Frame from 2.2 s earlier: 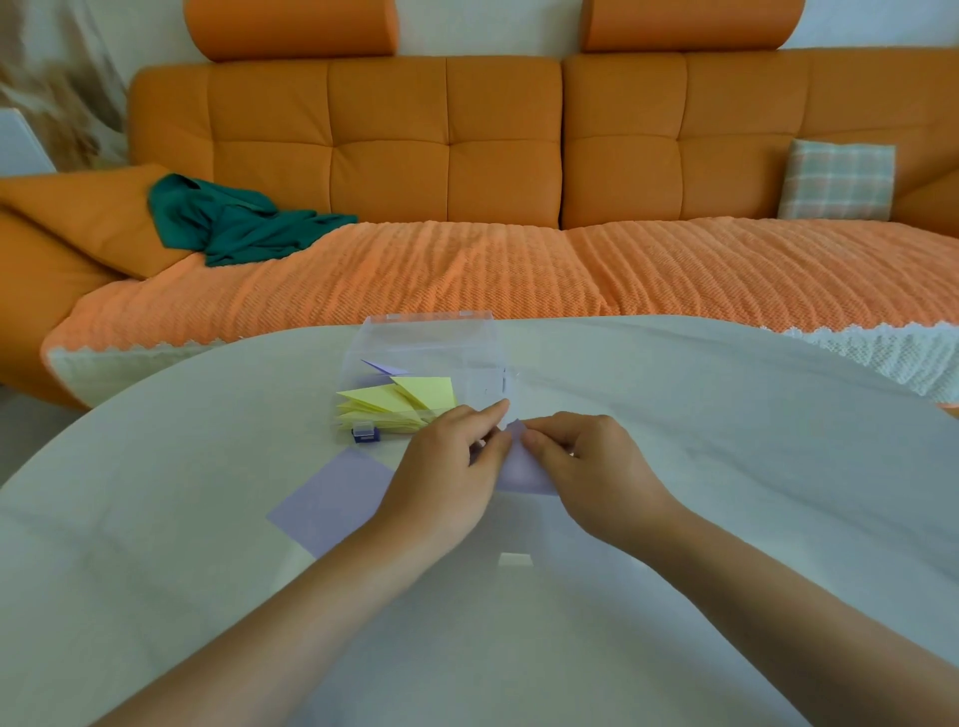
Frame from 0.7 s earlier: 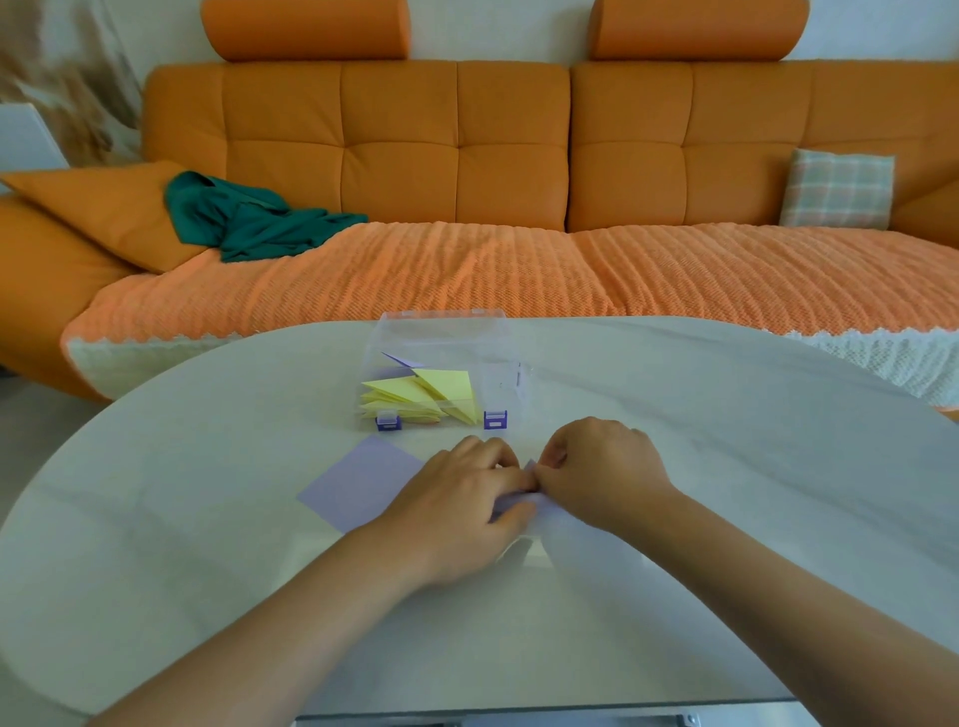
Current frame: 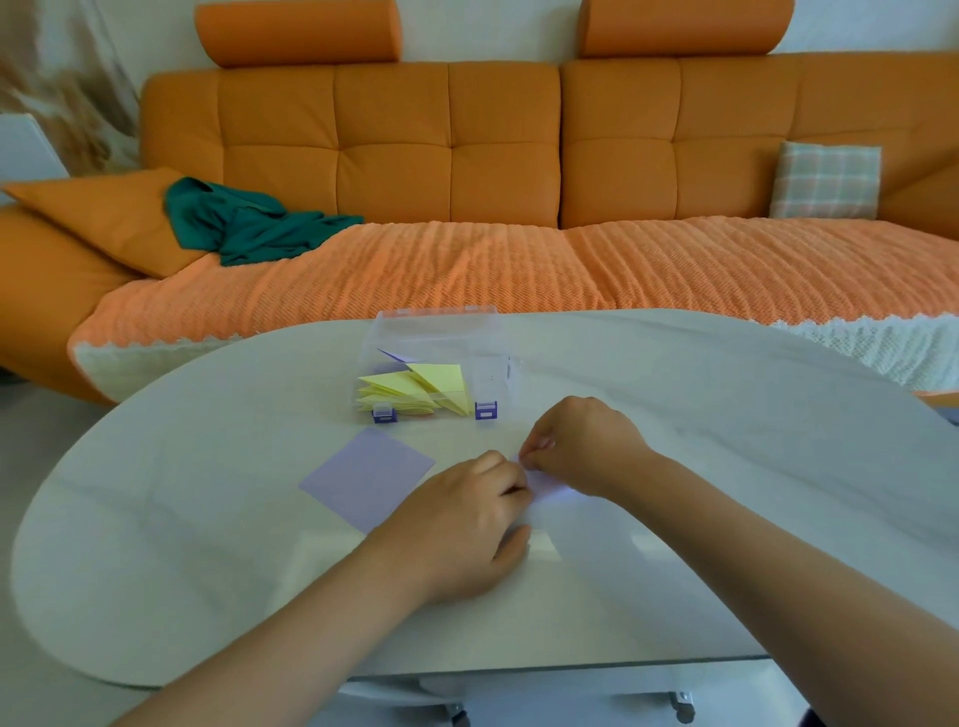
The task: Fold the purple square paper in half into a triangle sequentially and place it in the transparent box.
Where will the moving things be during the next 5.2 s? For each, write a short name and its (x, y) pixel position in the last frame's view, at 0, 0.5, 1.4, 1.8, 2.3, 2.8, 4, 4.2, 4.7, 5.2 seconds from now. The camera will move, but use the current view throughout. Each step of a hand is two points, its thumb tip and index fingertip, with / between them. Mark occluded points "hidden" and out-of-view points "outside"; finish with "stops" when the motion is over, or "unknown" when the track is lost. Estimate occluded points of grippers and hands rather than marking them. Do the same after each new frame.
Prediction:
purple square paper: (539, 483) (530, 482) (517, 487) (512, 490) (522, 483) (527, 491) (530, 477) (526, 480) (494, 476) (506, 473)
left hand: (523, 519)/(524, 498) (525, 544)/(531, 488) (480, 539)/(477, 521) (467, 528)/(474, 486) (536, 552)/(525, 492) (527, 542)/(524, 502) (515, 474)/(519, 473) (512, 461)/(518, 467) (469, 454)/(469, 472) (493, 449)/(500, 448)
right hand: (533, 454)/(527, 465) (534, 450)/(523, 456) (555, 511)/(540, 511) (551, 512)/(541, 517) (551, 510)/(535, 496) (594, 506)/(581, 490) (545, 465)/(540, 474) (551, 456)/(544, 465) (559, 449)/(555, 458) (522, 440)/(521, 451)

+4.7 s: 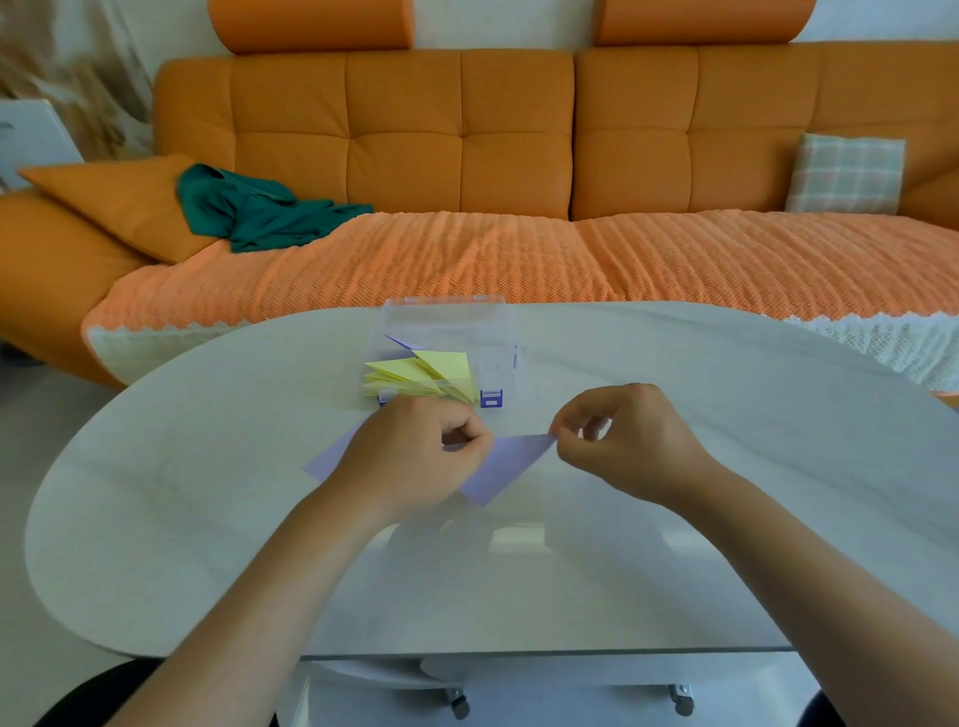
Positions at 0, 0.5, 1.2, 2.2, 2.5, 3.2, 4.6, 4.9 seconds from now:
purple square paper: (498, 462) (510, 460) (515, 464) (499, 423) (513, 436) (528, 448) (543, 500) (552, 484)
left hand: (474, 440)/(473, 457) (498, 435)/(504, 434) (437, 411)/(448, 424) (493, 437)/(507, 419) (501, 429)/(533, 431) (500, 427)/(511, 404) (525, 494)/(551, 491) (543, 522)/(554, 508)
right hand: (564, 437)/(559, 445) (527, 427)/(525, 438) (552, 415)/(549, 428) (530, 429)/(531, 435) (535, 427)/(535, 435) (546, 424)/(539, 440) (545, 482)/(550, 477) (543, 486)/(552, 467)

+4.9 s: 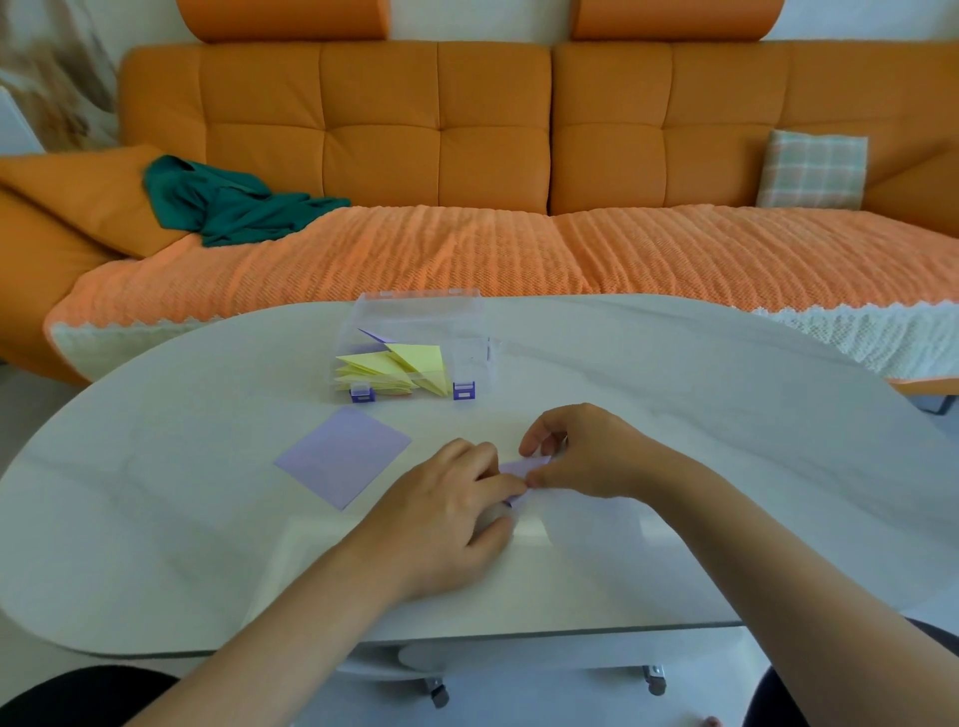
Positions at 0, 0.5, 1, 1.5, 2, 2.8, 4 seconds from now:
purple square paper: (521, 472) (523, 475) (519, 474) (512, 477) (515, 476) (517, 464) (473, 456)
left hand: (511, 509)/(522, 495) (521, 523)/(524, 493) (538, 525)/(535, 481) (510, 548)/(522, 503) (530, 528)/(530, 493) (496, 464)/(497, 474) (453, 432)/(449, 448)
right hand: (513, 475)/(522, 456) (550, 455)/(539, 453) (519, 469)/(536, 452) (527, 470)/(533, 456) (532, 467)/(531, 462) (508, 473)/(512, 456) (540, 421)/(538, 433)

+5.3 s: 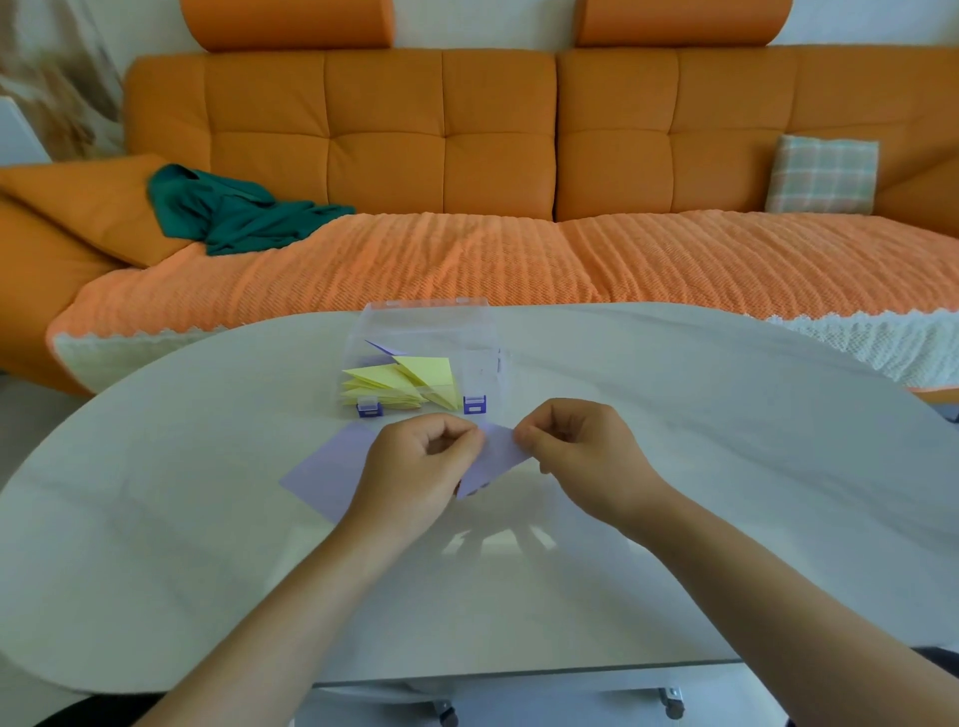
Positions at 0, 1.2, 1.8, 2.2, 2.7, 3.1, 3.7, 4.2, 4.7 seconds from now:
purple square paper: (490, 454) (478, 428) (410, 310) (403, 346) (390, 362) (379, 358) stops
purple square paper: (331, 469) (331, 469) (331, 469) (331, 469) (331, 469) (331, 469) (325, 471) (333, 466) (407, 422)
left hand: (475, 432)/(480, 450) (441, 413)/(446, 426) (370, 356)/(378, 344) (372, 362)/(373, 346) (373, 363)/(388, 355) (307, 341)/(321, 323) (328, 515)/(334, 438) (318, 455)/(311, 408) (368, 411)/(378, 411)
right hand: (527, 432)/(523, 451) (489, 397)/(479, 406) (426, 304)/(427, 308) (411, 341)/(414, 344) (421, 338)/(392, 354) (407, 317)/(378, 329) (339, 491)/(384, 437) (364, 451)/(373, 432) (495, 433)/(444, 366)

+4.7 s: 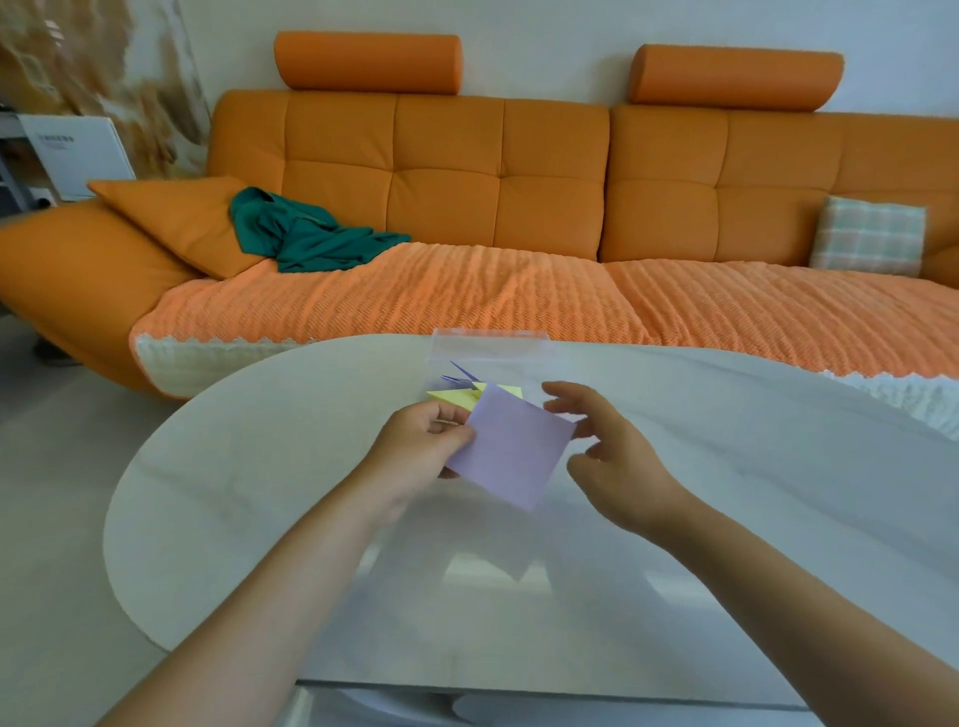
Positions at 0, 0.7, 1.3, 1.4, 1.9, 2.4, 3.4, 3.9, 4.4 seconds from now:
purple square paper: (511, 445) (605, 463) (604, 461) (604, 460) (610, 461) (615, 472) (613, 511) (608, 518) (610, 519)
left hand: (465, 431)/(475, 432) (549, 456)/(573, 456) (567, 461)/(577, 458) (567, 463)/(580, 444) (569, 458)/(572, 422) (573, 464)/(577, 430) (561, 495)/(578, 496) (573, 520)/(587, 511) (588, 559)/(594, 521)
right hand: (586, 463)/(544, 396) (595, 468)/(605, 475) (594, 469)/(588, 471) (595, 470)/(588, 467) (602, 456)/(578, 455) (600, 460)/(590, 469) (583, 489)/(590, 504) (576, 498)/(591, 508) (592, 493)/(594, 506)

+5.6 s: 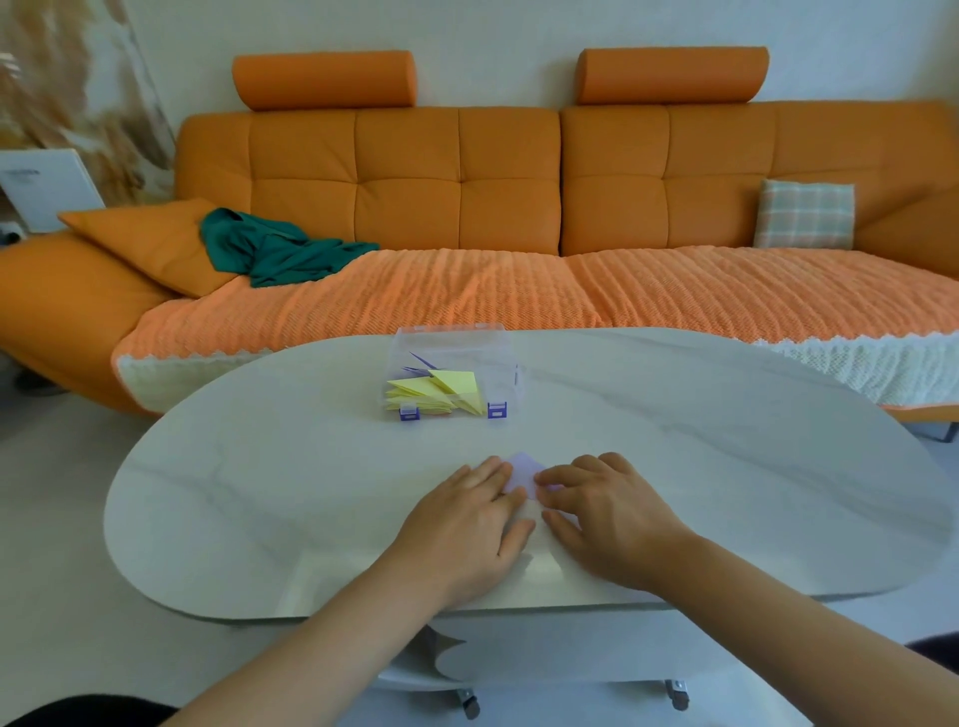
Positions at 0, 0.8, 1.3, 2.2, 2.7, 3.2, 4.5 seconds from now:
purple square paper: (523, 475) (512, 475) (509, 468) (512, 469) (508, 478) (507, 467) (504, 469)
left hand: (528, 515)/(527, 475) (452, 494)/(448, 483) (520, 525)/(519, 474) (526, 515)/(526, 476) (493, 486)/(501, 464) (494, 442)/(499, 449) (480, 445)/(457, 458)
right hand: (545, 504)/(538, 501) (548, 501)/(543, 501) (537, 492)/(521, 489) (560, 491)/(554, 495) (525, 485)/(511, 453) (540, 440)/(534, 450) (525, 430)/(528, 442)

